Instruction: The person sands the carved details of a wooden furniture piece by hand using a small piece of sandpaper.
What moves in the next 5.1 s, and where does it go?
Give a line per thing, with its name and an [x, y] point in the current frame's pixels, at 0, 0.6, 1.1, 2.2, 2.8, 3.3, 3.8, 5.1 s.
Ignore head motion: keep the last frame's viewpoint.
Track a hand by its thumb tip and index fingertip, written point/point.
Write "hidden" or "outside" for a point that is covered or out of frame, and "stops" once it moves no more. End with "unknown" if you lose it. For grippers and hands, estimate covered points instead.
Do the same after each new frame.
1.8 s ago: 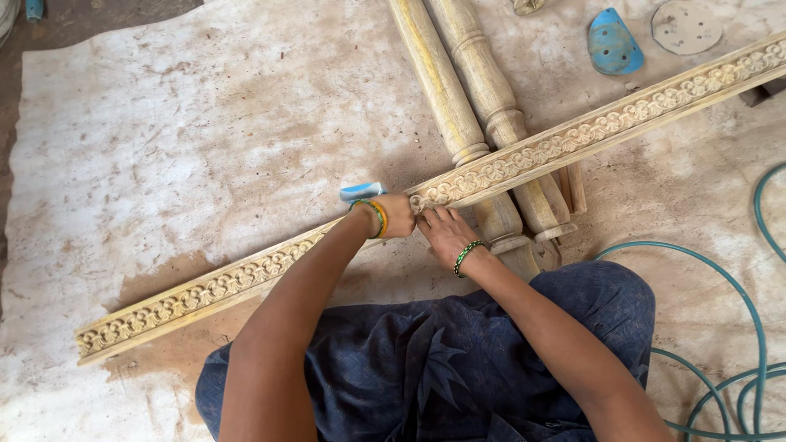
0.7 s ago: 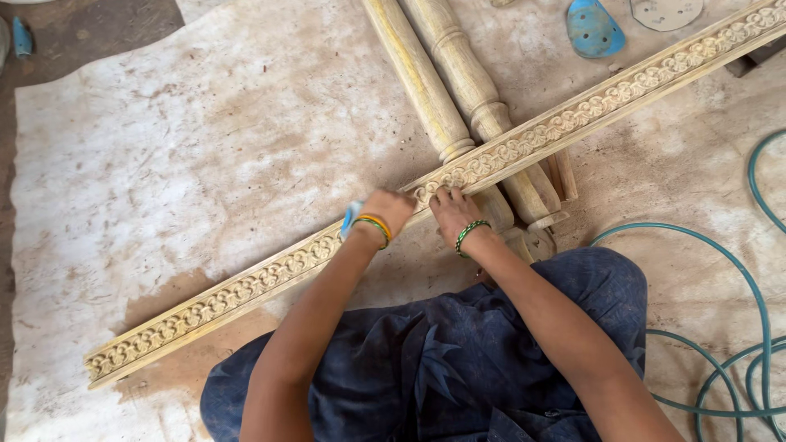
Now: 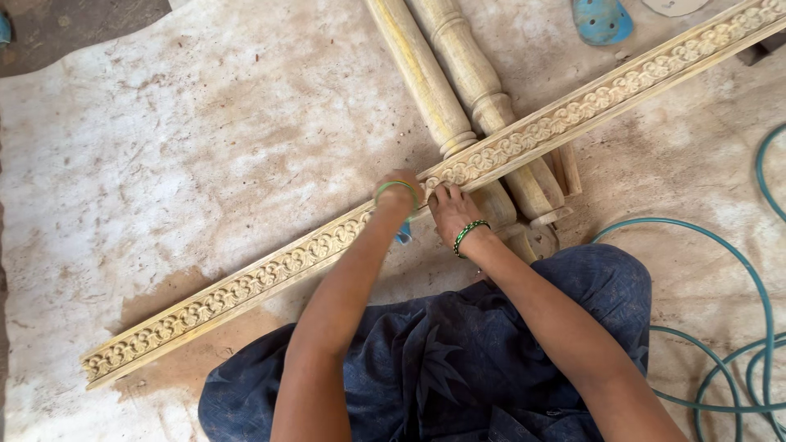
folded blue sandpaper: [403, 228] [370, 197] [375, 238] [360, 216] [364, 210] [361, 222] [425, 223] [425, 253]
left hand: [416, 191]/[407, 195] [415, 201]/[416, 197] [373, 204]/[368, 207] [405, 210]/[402, 210] [410, 202]/[406, 202] [407, 207]/[408, 204] [419, 238]/[414, 233] [444, 270]/[417, 238]
right hand: [440, 226]/[437, 204] [438, 224]/[438, 205] [443, 226]/[439, 195] [441, 228]/[442, 200] [442, 229]/[441, 200] [446, 227]/[442, 205] [427, 225]/[420, 219] [424, 249]/[429, 235]

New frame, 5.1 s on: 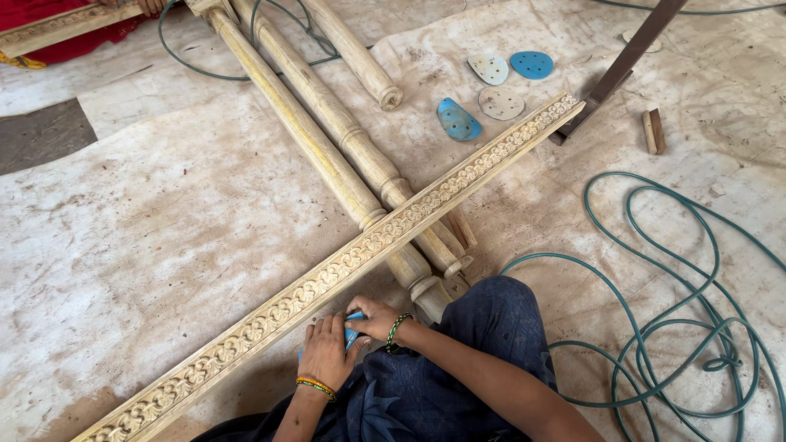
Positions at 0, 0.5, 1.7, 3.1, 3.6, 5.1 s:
folded blue sandpaper: [349, 329] [334, 338] [333, 332] [281, 280] [302, 266] [300, 271]
left hand: [368, 338]/[339, 315] [367, 349]/[346, 314] [347, 339]/[340, 312] [318, 285]/[316, 284] [319, 291]/[316, 292] [338, 280]/[334, 280]
right hand: [347, 326]/[349, 313] [357, 321]/[355, 318] [355, 319]/[352, 317] [349, 308]/[349, 298] [347, 305]/[346, 297] [348, 314]/[345, 304]

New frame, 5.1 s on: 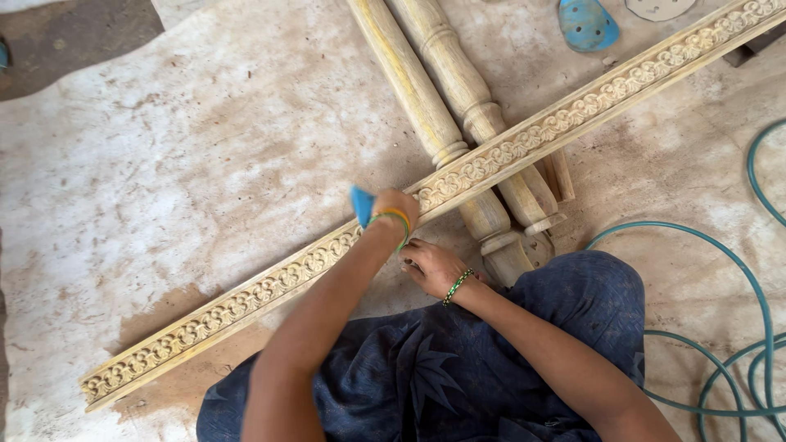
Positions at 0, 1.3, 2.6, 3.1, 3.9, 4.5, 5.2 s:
folded blue sandpaper: [362, 205] [390, 218] [342, 222] [357, 248] [345, 236] [346, 254] [344, 239]
left hand: [401, 222]/[398, 220] [395, 212]/[382, 217] [386, 226]/[385, 225] [400, 218]/[395, 213] [395, 225]/[394, 220] [397, 226]/[381, 222] [399, 220]/[393, 220]
right hand: [404, 269]/[402, 258] [410, 277]/[411, 268] [412, 285]/[412, 275] [411, 287]/[406, 275] [414, 292]/[408, 280] stops

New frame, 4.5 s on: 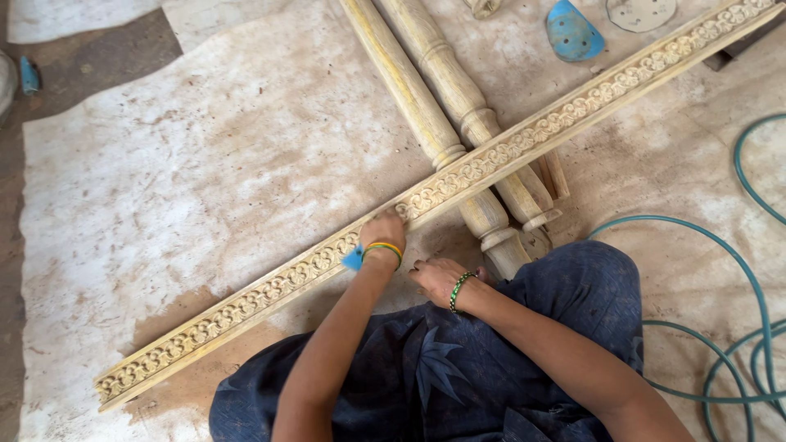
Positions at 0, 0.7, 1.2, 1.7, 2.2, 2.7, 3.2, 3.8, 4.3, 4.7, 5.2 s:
folded blue sandpaper: [355, 257] [353, 242] [352, 241] [360, 262] [340, 233] [361, 253] [338, 223] [374, 251] [399, 297] [405, 292] [403, 280]
left hand: [403, 229]/[388, 225] [405, 223]/[399, 223] [395, 225]/[394, 216] [407, 224]/[400, 225] [387, 228]/[393, 221] [399, 219]/[396, 219] [384, 224]/[390, 219] [379, 220]/[374, 222] [402, 280]/[399, 273] [407, 285]/[400, 278] [417, 293]/[400, 261]
right hand: [422, 293]/[416, 280] [422, 295]/[414, 283] [426, 298]/[416, 283] [422, 300]/[414, 288] [425, 296]/[417, 289] [420, 301]/[413, 288] [423, 297]/[411, 287] [419, 293]/[416, 281] [406, 292]/[409, 278] [406, 272]/[406, 274] [409, 265]/[411, 260]

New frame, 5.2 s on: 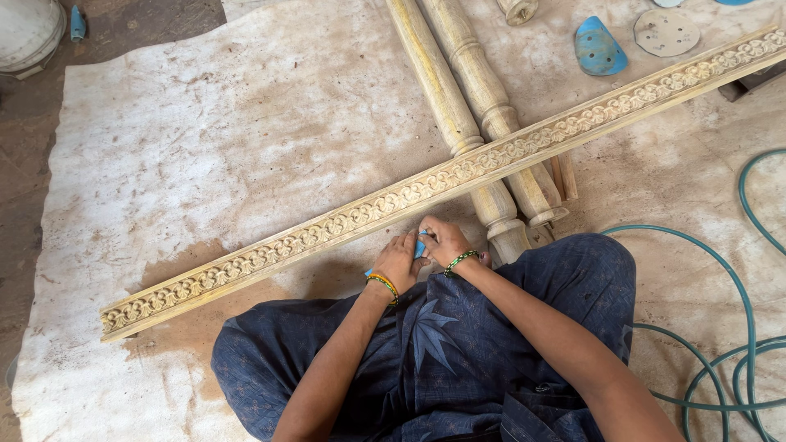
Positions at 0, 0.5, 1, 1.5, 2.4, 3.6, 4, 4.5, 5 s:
folded blue sandpaper: [414, 250] [414, 249] [414, 249] [412, 255] [408, 262] [402, 250] [402, 248] [343, 261] [328, 250]
left hand: [425, 263]/[413, 232] [423, 263]/[414, 237] [425, 257]/[414, 247] [425, 256]/[416, 244] [415, 243]/[403, 229] [421, 257]/[406, 218] [416, 260]/[417, 222] [373, 239]/[379, 207] [356, 251]/[378, 215]
right hand: [421, 238]/[423, 233] [423, 242]/[421, 239] [420, 244]/[420, 241] [422, 246]/[420, 243] [421, 234]/[415, 234] [419, 235]/[421, 233] [425, 231]/[423, 233] [457, 173]/[459, 172] [422, 223]/[423, 177]

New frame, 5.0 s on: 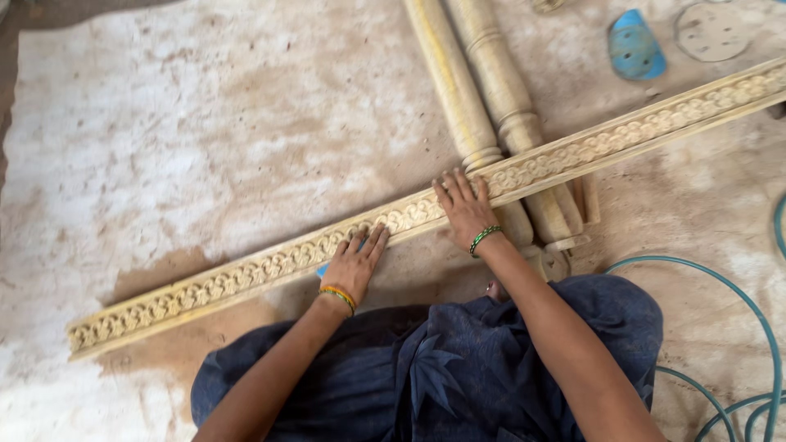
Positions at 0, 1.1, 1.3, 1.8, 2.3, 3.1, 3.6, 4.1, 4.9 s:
folded blue sandpaper: [328, 268] [363, 266] [365, 270] [364, 256] [365, 255] [369, 250] [369, 261] [370, 273] [364, 253]
left hand: [360, 268]/[384, 227] [399, 250]/[401, 217] [402, 246]/[403, 215] [401, 234]/[401, 206] [406, 235]/[406, 215] [407, 232]/[406, 217] [406, 241]/[405, 217] [406, 252]/[408, 226] [401, 230]/[398, 208]
right hand: [435, 233]/[437, 179] [442, 225]/[434, 176] [442, 222]/[435, 173] [444, 220]/[436, 172] [445, 220]/[439, 169] [446, 212]/[436, 171] [442, 225]/[435, 177] stops

